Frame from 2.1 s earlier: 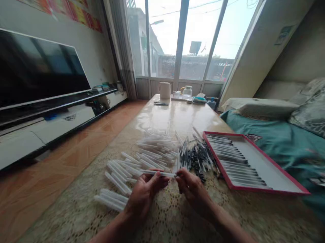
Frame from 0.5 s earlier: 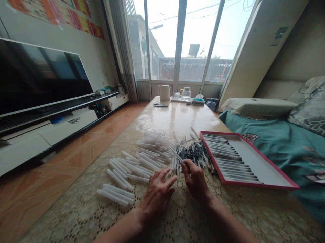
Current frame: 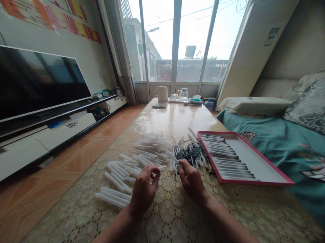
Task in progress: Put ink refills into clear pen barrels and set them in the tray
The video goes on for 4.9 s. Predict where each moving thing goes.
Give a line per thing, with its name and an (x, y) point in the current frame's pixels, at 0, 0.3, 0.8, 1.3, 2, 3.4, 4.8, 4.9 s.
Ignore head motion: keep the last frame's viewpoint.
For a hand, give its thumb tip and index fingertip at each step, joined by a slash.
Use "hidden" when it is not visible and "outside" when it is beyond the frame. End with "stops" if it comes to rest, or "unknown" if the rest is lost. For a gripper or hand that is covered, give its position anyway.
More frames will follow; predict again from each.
clear pen with black refill: (174, 159) (168, 169) (162, 172) (161, 174) (159, 176) (228, 150) hidden hidden
left hand: (160, 174)/(161, 173) (147, 163)/(147, 161) (149, 163)/(149, 170) (154, 166)/(153, 173) (152, 169)/(154, 177) (154, 169)/(155, 166) (147, 164)/(147, 162) (147, 164)/(147, 163)
right hand: (180, 167)/(177, 165) (174, 175)/(174, 177) (172, 178)/(171, 181) (170, 179)/(170, 181) (166, 181)/(170, 187) (231, 153)/(228, 152) (165, 158)/(165, 155) (168, 157)/(167, 157)

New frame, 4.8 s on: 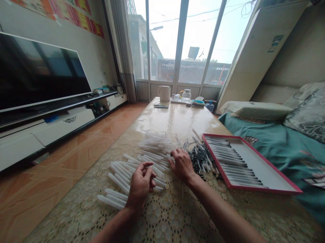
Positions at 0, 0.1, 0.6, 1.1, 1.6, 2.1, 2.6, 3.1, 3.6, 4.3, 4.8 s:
clear pen barrel: hidden (169, 159) (163, 170) (155, 168) (155, 168) (150, 165) (151, 167) (155, 167) (156, 168) (157, 170) (159, 171)
thin black ink refill: hidden hidden hidden hidden hidden (176, 167) (169, 170) (157, 167) (156, 168) hidden hidden
left hand: (154, 165)/(153, 164) (155, 166)/(154, 165) (164, 170)/(164, 167) (155, 166)/(154, 167) (155, 167)/(154, 167) (145, 164)/(147, 166) (151, 164)/(151, 166) (153, 170)/(155, 166) (156, 170)/(155, 167) (160, 171)/(159, 169) (161, 171)/(160, 169)
right hand: (171, 160)/(171, 157) (173, 160)/(173, 159) (175, 177)/(175, 177) (198, 158)/(201, 158) (198, 157)/(200, 159) (187, 172)/(184, 174) (182, 175)/(180, 177) (197, 161)/(195, 162) (197, 170)/(198, 170) (177, 177)/(178, 176) (178, 176)/(178, 175)

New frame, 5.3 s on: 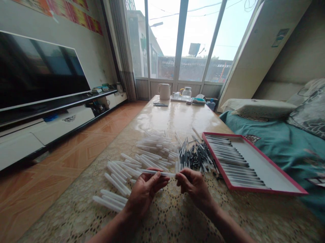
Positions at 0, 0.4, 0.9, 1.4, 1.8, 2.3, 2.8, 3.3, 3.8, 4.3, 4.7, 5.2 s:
clear pen barrel: (157, 173) (158, 173) (158, 174) (158, 173) (158, 174) (158, 174) (158, 174) (159, 176) (186, 151) (188, 152) (187, 154) (177, 164)
left hand: (161, 173)/(160, 172) (160, 172)/(160, 172) (161, 172)/(160, 172) (161, 173)/(160, 172) (161, 172)/(160, 171) (161, 172)/(160, 172) (162, 173)/(160, 172) (168, 178)/(167, 172) (163, 184)/(170, 180) (172, 179)/(178, 178) (179, 173)/(180, 169) (161, 170)/(163, 168)
right hand: (176, 174)/(177, 182) (176, 176)/(176, 180) (178, 176)/(179, 185) (178, 176)/(178, 186) (178, 177)/(177, 184) (178, 178)/(176, 181) (177, 177)/(178, 185) (175, 182)/(171, 181) (192, 165)/(189, 166) (193, 164)/(190, 162) (192, 165)/(189, 162) (188, 174)/(184, 170)

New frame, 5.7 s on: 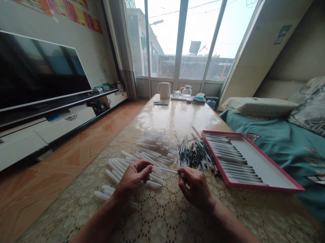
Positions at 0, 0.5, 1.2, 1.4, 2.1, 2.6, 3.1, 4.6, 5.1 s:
clear pen barrel: (168, 171) (166, 173) (167, 175) (167, 176) (221, 147) (228, 158) hidden hidden hidden
left hand: (154, 167)/(153, 167) (158, 168)/(157, 170) (160, 171)/(161, 173) (160, 171)/(162, 173) (158, 168)/(159, 163) (158, 168)/(159, 164) (154, 166)/(155, 163) (152, 165)/(154, 164) (150, 164)/(151, 165)
right hand: (181, 178)/(178, 178) (175, 179)/(174, 180) (175, 178)/(177, 186) (174, 178)/(175, 188) (225, 150)/(223, 149) (238, 160)/(235, 159) (195, 157)/(194, 157) (190, 159)/(189, 159) (201, 161)/(204, 163)

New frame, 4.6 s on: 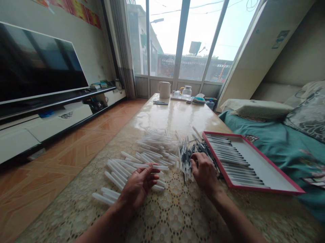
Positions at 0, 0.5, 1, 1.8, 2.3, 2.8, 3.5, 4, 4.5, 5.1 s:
thin black ink refill: hidden hidden hidden (169, 168) (161, 172) (153, 165) (152, 167) hidden hidden hidden
small black pen tip: hidden hidden hidden hidden hidden hidden (182, 166) (172, 169) stops
left hand: (154, 167)/(156, 166) (153, 166)/(153, 167) (153, 165)/(154, 167) (145, 162)/(147, 164) (159, 169)/(161, 170) (149, 166)/(152, 163) (155, 167)/(157, 166) (157, 167)/(158, 167) (158, 168)/(159, 167) (160, 168)/(161, 168)
right hand: (192, 161)/(191, 160) (203, 162)/(206, 165) (202, 161)/(204, 165) (179, 172)/(178, 176) (178, 173)/(174, 170) (199, 161)/(197, 161) (183, 166)/(182, 168) (173, 171)/(174, 171) stops

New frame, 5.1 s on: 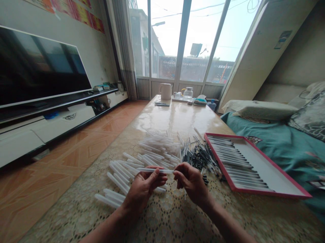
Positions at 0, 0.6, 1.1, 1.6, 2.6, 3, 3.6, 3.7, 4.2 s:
right hand: (174, 172)/(175, 175) (175, 175)/(174, 176) (174, 176)/(177, 186) (174, 170)/(175, 183) (174, 169)/(173, 183) (171, 174)/(173, 179) (173, 174)/(174, 182) (174, 172)/(176, 185) (173, 173)/(175, 184)

